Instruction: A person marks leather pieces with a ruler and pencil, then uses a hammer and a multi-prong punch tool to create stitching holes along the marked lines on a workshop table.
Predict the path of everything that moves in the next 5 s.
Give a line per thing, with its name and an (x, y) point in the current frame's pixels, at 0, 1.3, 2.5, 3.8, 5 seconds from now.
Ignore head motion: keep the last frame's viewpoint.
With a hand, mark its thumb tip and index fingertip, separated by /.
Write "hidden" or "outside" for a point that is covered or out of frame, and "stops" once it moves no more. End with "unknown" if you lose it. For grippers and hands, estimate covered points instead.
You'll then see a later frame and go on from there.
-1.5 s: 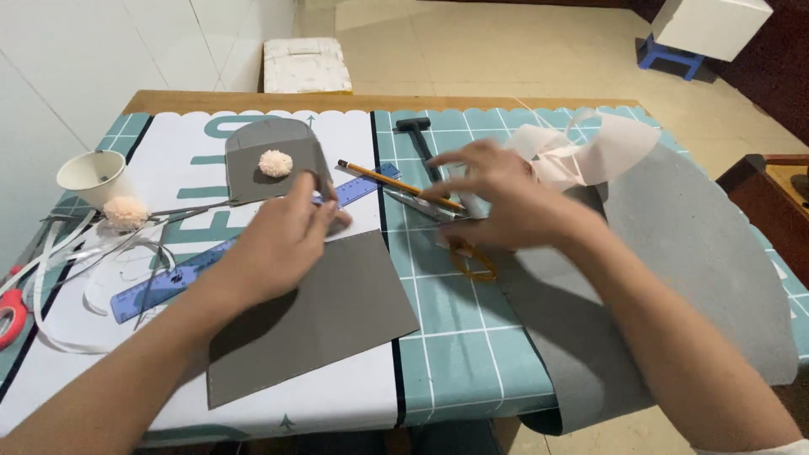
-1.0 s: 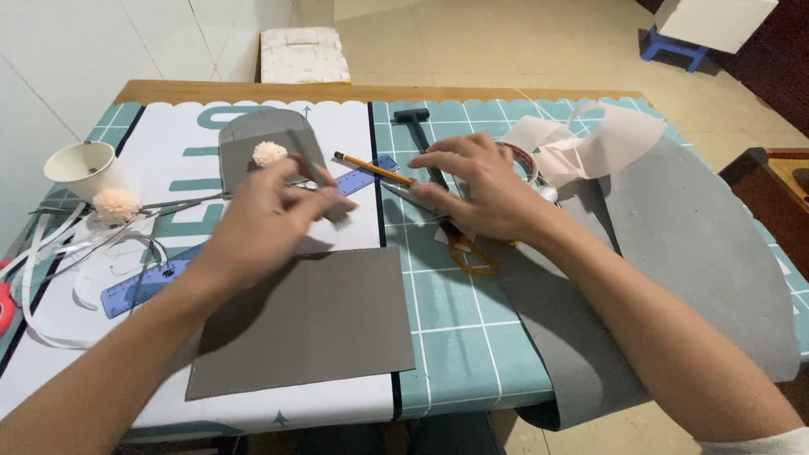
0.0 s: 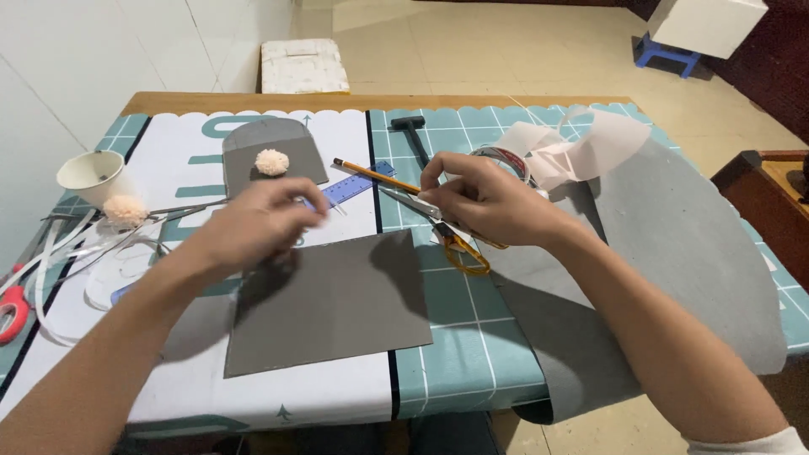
metal multi-prong punch: (286, 246) (402, 253) (396, 245) (421, 264) (419, 266)
small black hammer: (417, 145) (417, 145) (418, 144) (365, 186) (364, 187)
dark gray rectangular leather piece: (329, 301) (347, 297) (361, 267) stops
white thread with needle: (331, 205) (575, 185) (602, 235) stops
left hand: (311, 224)/(328, 227) (398, 272)/(407, 275) (411, 211)/(406, 256) (431, 249)/(435, 257) (428, 254)/(434, 256)
right hand: (435, 196)/(426, 201) (591, 177)/(589, 212) (461, 158)/(462, 158) (410, 232)/(387, 213) (411, 230)/(388, 212)

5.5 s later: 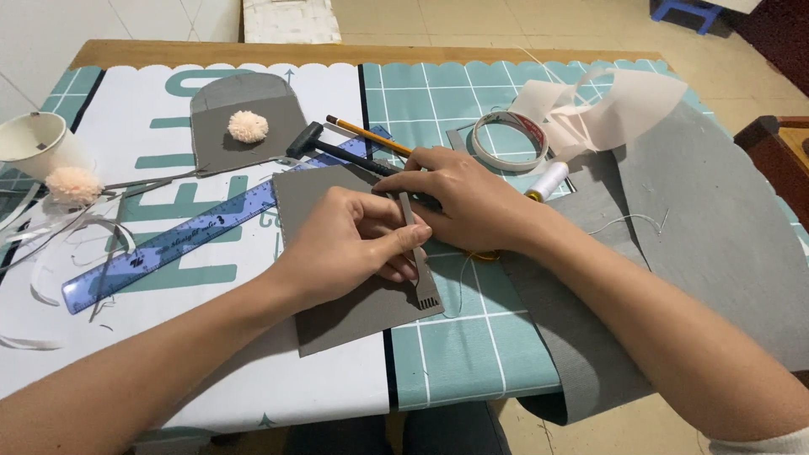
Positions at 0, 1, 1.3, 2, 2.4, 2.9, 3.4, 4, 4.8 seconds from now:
metal multi-prong punch: (417, 252) (426, 255) (424, 254) (429, 257) (437, 266) (436, 267) (437, 275) (439, 279) (447, 276)
small black hammer: (354, 159) (355, 159) (354, 159) (354, 160) (359, 162) (491, 50) (597, 140) (545, 213) (315, 163)
left hand: (424, 235)/(431, 239) (433, 238)/(437, 241) (435, 235)/(438, 240) (445, 249)/(430, 268) (454, 273)/(433, 285) (451, 284)/(435, 284) (453, 288)/(432, 295) (456, 293)/(413, 303) (447, 297)/(446, 294)
right hand: (409, 209)/(385, 188) (403, 211)/(382, 189) (405, 214)/(382, 188) (409, 215)/(374, 180) (401, 189)/(385, 165) (593, 125)/(579, 131) (712, 218)/(691, 225) (647, 258)/(653, 253) (375, 193)/(385, 183)

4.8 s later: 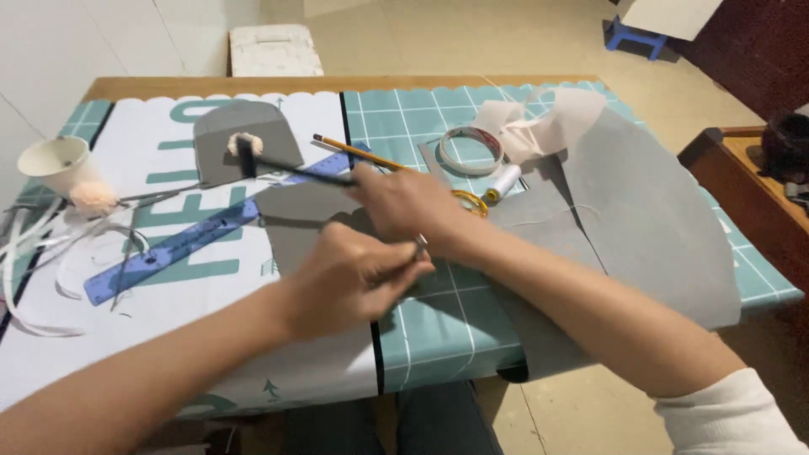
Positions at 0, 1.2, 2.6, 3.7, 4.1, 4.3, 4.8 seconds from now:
metal multi-prong punch: (420, 250) (389, 234) (393, 232) (396, 234) (403, 238) (401, 235) (402, 245)
small black hammer: (307, 172) (320, 181) (318, 182) (319, 182) (327, 123) (364, 95) (519, 122)
dark gray rectangular leather piece: (331, 243) (344, 230) stops
left hand: (421, 267)/(420, 265) (397, 221)/(404, 225) (403, 219)/(407, 230) (406, 231)/(399, 249) (406, 245)/(376, 263) (408, 247)/(391, 263) (414, 254)/(370, 272)
right hand: (359, 195)/(368, 187) (378, 224)/(372, 191) (368, 207)/(366, 184) (364, 200)/(364, 185) (385, 145)/(392, 146) (426, 123)/(439, 136) (594, 156)/(581, 132)

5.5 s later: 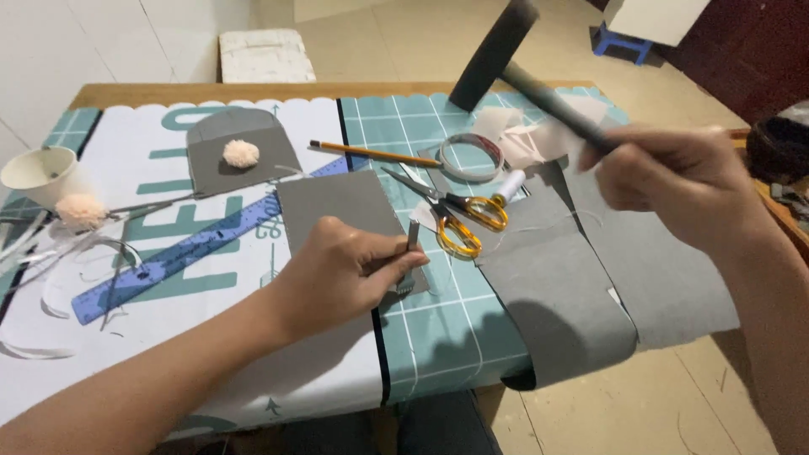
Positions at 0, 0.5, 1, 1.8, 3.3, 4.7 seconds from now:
metal multi-prong punch: (411, 254) (408, 254) (409, 256) (406, 253) (383, 246) (383, 246)
small black hammer: (546, 99) (527, 84) (530, 102) (347, 170) (324, 193) (324, 193)
left hand: (424, 265)/(388, 285) (422, 265)/(374, 288) (420, 264)/(373, 284) (411, 268)/(419, 248) (394, 243)/(400, 239) (393, 252)/(396, 250)
right hand: (608, 153)/(585, 169) (592, 128)/(573, 136) (604, 141)/(582, 159) (403, 188)/(404, 195) (380, 223)/(381, 210) (377, 218)/(384, 211)

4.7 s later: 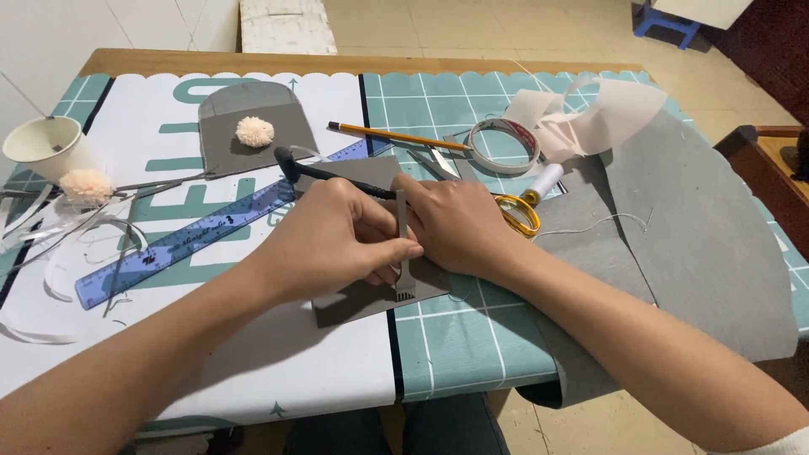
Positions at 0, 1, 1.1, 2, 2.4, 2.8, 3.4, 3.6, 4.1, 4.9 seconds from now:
metal multi-prong punch: (403, 245) (409, 258) (409, 259) (411, 263) (410, 263) (407, 256) (384, 252) stops
small black hammer: (341, 181) (378, 138) (415, 114) (566, 79) (511, 111) (342, 181) (334, 190) stops
left hand: (414, 254)/(417, 250) (418, 265)/(418, 274) (419, 269)/(421, 276) (425, 281)/(404, 297) (425, 285)/(424, 281) (417, 268)/(424, 252) (397, 241)/(395, 265) (393, 242)/(396, 259) stops
right hand: (397, 211)/(405, 203) (449, 165)/(444, 164) (492, 152)/(483, 143) (657, 139)/(623, 152) (597, 157)/(583, 190) (400, 207)/(398, 196) (388, 209)/(401, 212) (388, 208)/(397, 214) (391, 213)/(404, 221) (388, 209)/(397, 212)

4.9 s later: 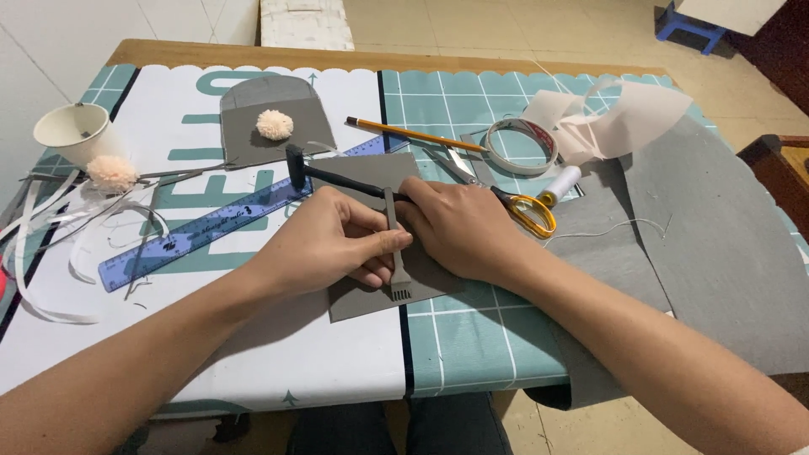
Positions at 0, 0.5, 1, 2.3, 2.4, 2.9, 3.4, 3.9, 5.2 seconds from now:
metal multi-prong punch: (396, 244) (397, 245) (397, 245) (405, 260) (405, 264) (408, 264) (411, 266) (374, 206) (382, 247)
small black hammer: (348, 182) (348, 183) (349, 184) (569, 91) (506, 205) (509, 144) (407, 140) (389, 212) (369, 207)
left hand: (407, 242)/(412, 254) (412, 246)/(414, 255) (410, 244)/(416, 255) (417, 275)/(415, 278) (419, 273)/(414, 278) (422, 276)/(416, 284) (425, 280)/(416, 292) (390, 209)/(398, 221) (399, 256)/(394, 264)
right hand: (402, 205)/(411, 209) (403, 205)/(407, 206) (403, 204)/(410, 208) (667, 157)/(632, 147) (601, 207)/(580, 191) (620, 170)/(588, 163) (471, 177)/(471, 182) (391, 220)/(412, 215) (404, 219)/(397, 208)

